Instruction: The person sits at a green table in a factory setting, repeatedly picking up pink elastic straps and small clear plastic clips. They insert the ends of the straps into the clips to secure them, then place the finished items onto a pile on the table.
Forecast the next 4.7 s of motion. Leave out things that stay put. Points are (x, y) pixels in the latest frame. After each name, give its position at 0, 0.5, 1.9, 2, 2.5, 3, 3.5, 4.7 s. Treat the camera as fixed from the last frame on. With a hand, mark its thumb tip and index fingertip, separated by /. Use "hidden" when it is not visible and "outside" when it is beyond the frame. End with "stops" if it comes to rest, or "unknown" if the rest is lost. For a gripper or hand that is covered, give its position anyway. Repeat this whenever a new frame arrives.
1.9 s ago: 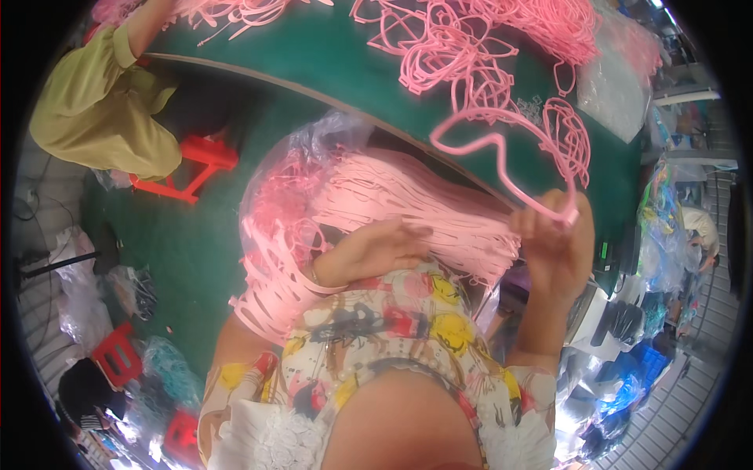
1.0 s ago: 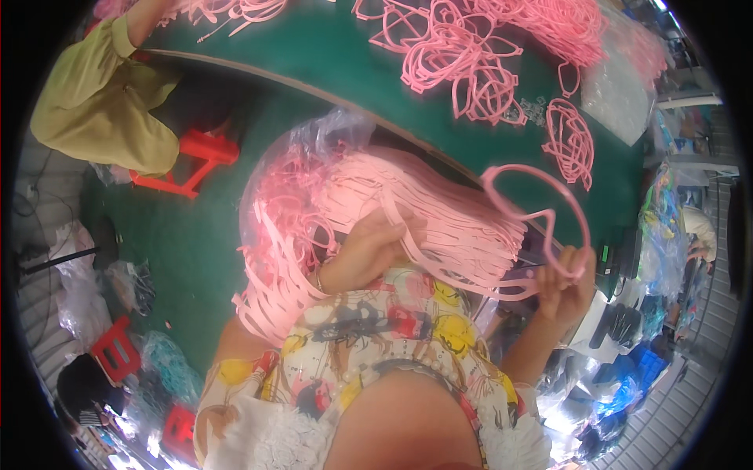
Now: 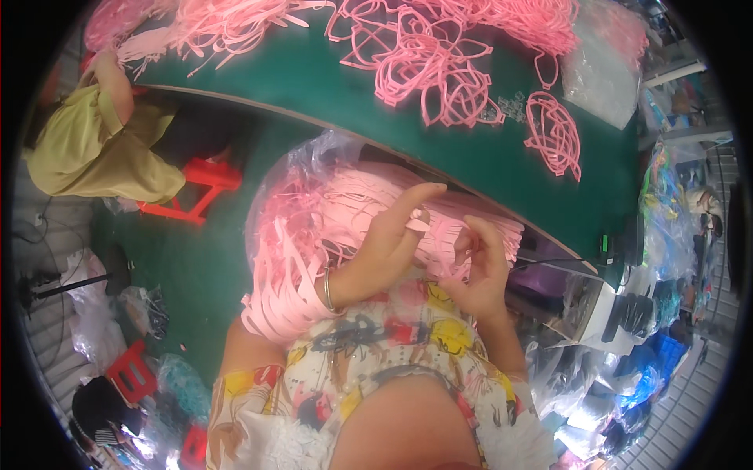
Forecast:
pink goggle frame with strap: (440, 240) (440, 245) (472, 253) (468, 256) (468, 261) (468, 266) (471, 259) (469, 270)
left hand: (414, 225)/(437, 186) (421, 238)/(450, 194) (441, 239)/(431, 249) (444, 244)/(435, 253) (449, 233)/(439, 253) (466, 202)/(464, 194) (497, 125)/(507, 118) (489, 210)/(495, 201)
right hand: (433, 282)/(464, 217) (428, 284)/(455, 220) (481, 267)/(484, 243) (475, 267)/(478, 253) (480, 272)/(481, 274) (481, 278)/(480, 278) (485, 274)/(483, 274) (483, 282)/(485, 282)

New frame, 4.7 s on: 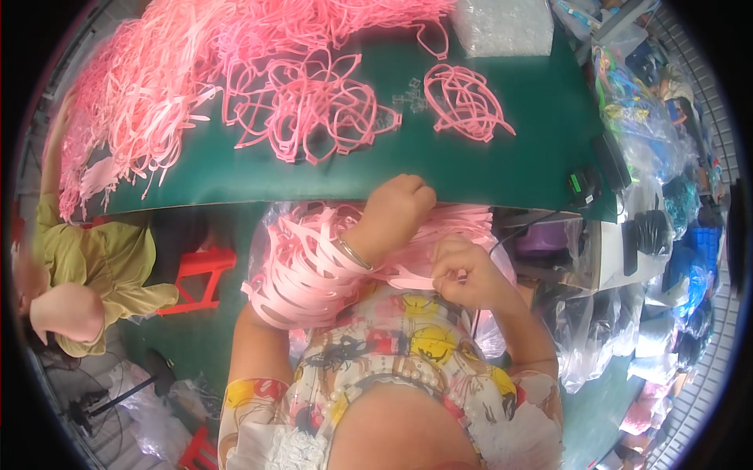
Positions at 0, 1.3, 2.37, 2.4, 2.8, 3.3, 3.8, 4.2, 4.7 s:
pink goggle frame with strap: (419, 278) (442, 279) (436, 278) (436, 279) (430, 274) (429, 267) (410, 288) (413, 278) (413, 260)
small clear plastic clip: hidden (443, 280) (431, 278) (430, 279) (417, 274) (417, 261) (408, 284) (408, 278) (411, 257)
left hand: (427, 210)/(427, 199) (417, 292)/(435, 278) (422, 278)/(427, 284) (422, 277)/(427, 283) (413, 271)/(414, 284) (409, 265)/(408, 264) (402, 288)/(402, 298) (402, 271)/(404, 283) (395, 258)/(398, 241)
right hand: (438, 284)/(440, 284) (448, 275)/(448, 278) (439, 277)/(441, 274) (439, 278)/(441, 275) (419, 285)/(420, 266) (422, 272)/(422, 258) (420, 301)/(413, 293) (421, 287)/(417, 273) (414, 262)/(407, 248)

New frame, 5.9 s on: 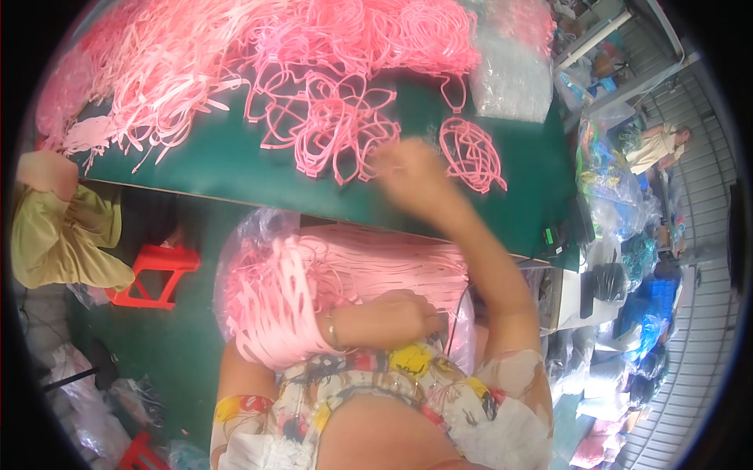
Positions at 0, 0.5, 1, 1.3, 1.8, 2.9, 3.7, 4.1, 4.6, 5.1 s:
pink goggle frame: (453, 92) (454, 93) (415, 297) (363, 303) (383, 312) (387, 310) (378, 312) (380, 315) (385, 305) (359, 305)
pink elastic strap: hidden hidden hidden hidden hidden (416, 295) (398, 299) (400, 301) (398, 285) (377, 290)
left hand: (424, 334)/(435, 328) (414, 325)/(422, 313) (405, 290)/(427, 262) (358, 289)/(368, 274) (380, 310)/(381, 303) (384, 297)/(395, 299) (375, 297)/(383, 305) (376, 303)/(384, 310) (387, 289)/(389, 291) (360, 285)/(364, 293)
right hand: (379, 169)/(377, 162) (456, 99)/(457, 100) (426, 289)/(419, 286) (447, 276)/(443, 269) (438, 281)/(439, 275) (420, 294)/(412, 297) (403, 292)/(400, 301) (403, 293)/(399, 302) (402, 287)/(405, 283) (387, 276)/(383, 280)

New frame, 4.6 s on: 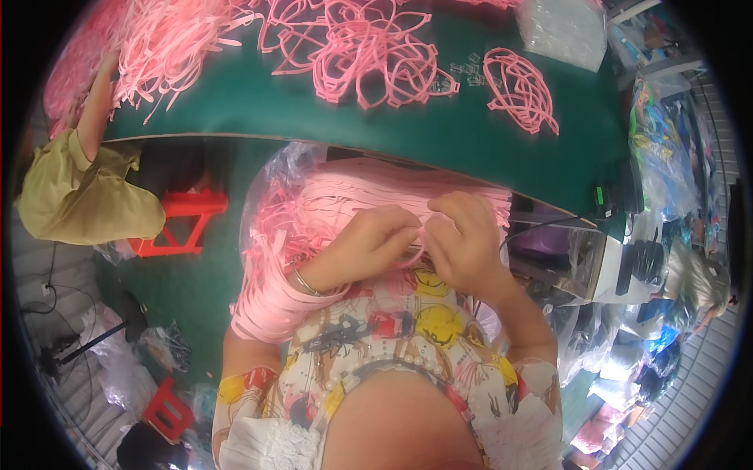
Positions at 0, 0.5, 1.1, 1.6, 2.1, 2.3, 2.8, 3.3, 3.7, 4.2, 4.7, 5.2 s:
pink goggle frame: (412, 251) (380, 250) (367, 255) (360, 259) (365, 250) (375, 256) hidden hidden hidden hidden (378, 263) hidden
pink elastic strap: (427, 229) (403, 233) (401, 230) (403, 235) (405, 250) (415, 254) (423, 255) (411, 236) (406, 239) (404, 249) (406, 245) (408, 252)
small clear plastic clip: hidden hidden hidden hidden hidden hidden hidden (460, 116) (406, 232) (399, 243) (405, 240) (408, 244)
left hand: (414, 232)/(417, 235) (383, 227)/(388, 237) (375, 241)/(380, 245) (370, 246)/(366, 255) (385, 262)/(384, 265) (397, 266)/(397, 266) (409, 266)/(405, 264) (405, 245)/(402, 250) (400, 241)/(398, 246) (390, 252)/(390, 255) (391, 242)/(393, 250) (403, 250)/(411, 237)
right hand: (432, 232)/(436, 227) (416, 218)/(411, 222) (421, 222)/(419, 223) (427, 215)/(414, 219) (423, 230)/(413, 225) (466, 131)/(464, 121) (459, 65)/(455, 61) (469, 112)/(460, 103) (413, 228)/(409, 223) (411, 246)/(404, 238) (416, 245)/(410, 233) (416, 248)/(411, 231)

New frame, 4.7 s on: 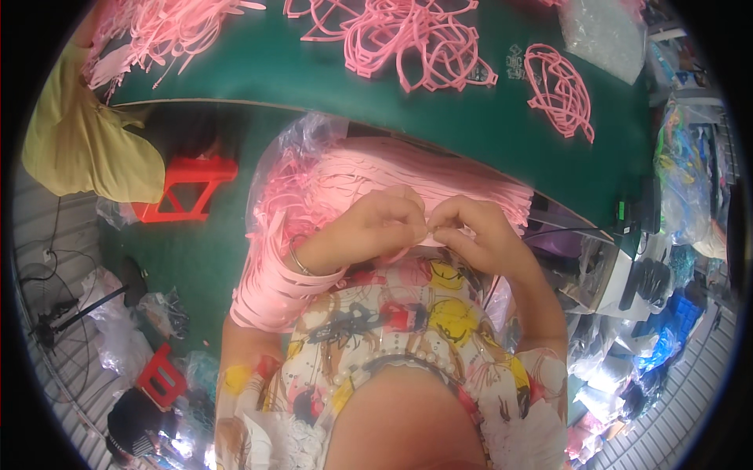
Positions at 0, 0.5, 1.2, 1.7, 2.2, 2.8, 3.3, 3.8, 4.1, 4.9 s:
pink goggle frame: (398, 254) hidden hidden hidden hidden hidden (381, 253) (392, 222) (471, 152) (588, 162)
pink elastic strap: (428, 239) (430, 246) (423, 226) (418, 205) (409, 225) (409, 237) (397, 221) (426, 218) (483, 202) (450, 234)
small clear plastic clip: (428, 233) (432, 238) (431, 221) (419, 202) (410, 222) (409, 235) (397, 218) (413, 218) (533, 183) (623, 244)
left hand: (414, 234)/(414, 242) (427, 244)/(435, 231) (423, 229)/(428, 206) (413, 208)/(416, 204) (403, 234)/(402, 224) (400, 243)/(401, 238) (386, 215)/(393, 230) (381, 197)/(377, 181) (372, 230)/(384, 240) (325, 196)/(335, 188)
right hand: (439, 239)/(434, 226) (439, 242)/(436, 225) (438, 222)/(433, 228) (426, 206)/(427, 204) (421, 228)/(422, 221) (408, 221)/(411, 240) (407, 223)/(411, 221) (424, 223)/(418, 222) (536, 185)/(513, 175) (634, 242)/(620, 225)

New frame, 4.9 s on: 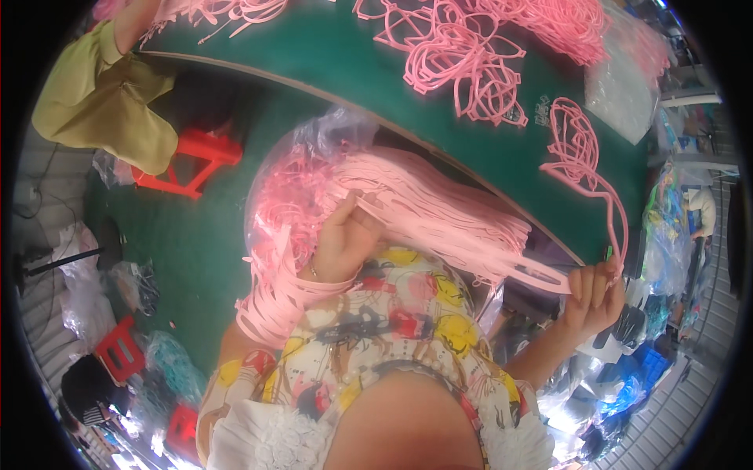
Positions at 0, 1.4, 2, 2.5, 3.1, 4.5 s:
pink goggle frame: (594, 206) (456, 234) (452, 242) (466, 246) (483, 253) hidden
pink elastic strap: (471, 249) (443, 240) (435, 217) (440, 222) (456, 249) (490, 260)
left hand: (349, 195)/(360, 189) (430, 220)/(447, 197) (434, 220)/(444, 201) (423, 204)/(435, 217) (442, 248)/(427, 254) (534, 127)/(545, 115)
right hand: (624, 276)/(615, 259) (446, 274)/(475, 203) (437, 262)/(455, 204) (449, 257)/(458, 218) (471, 255)/(469, 249) (508, 268)/(508, 268)

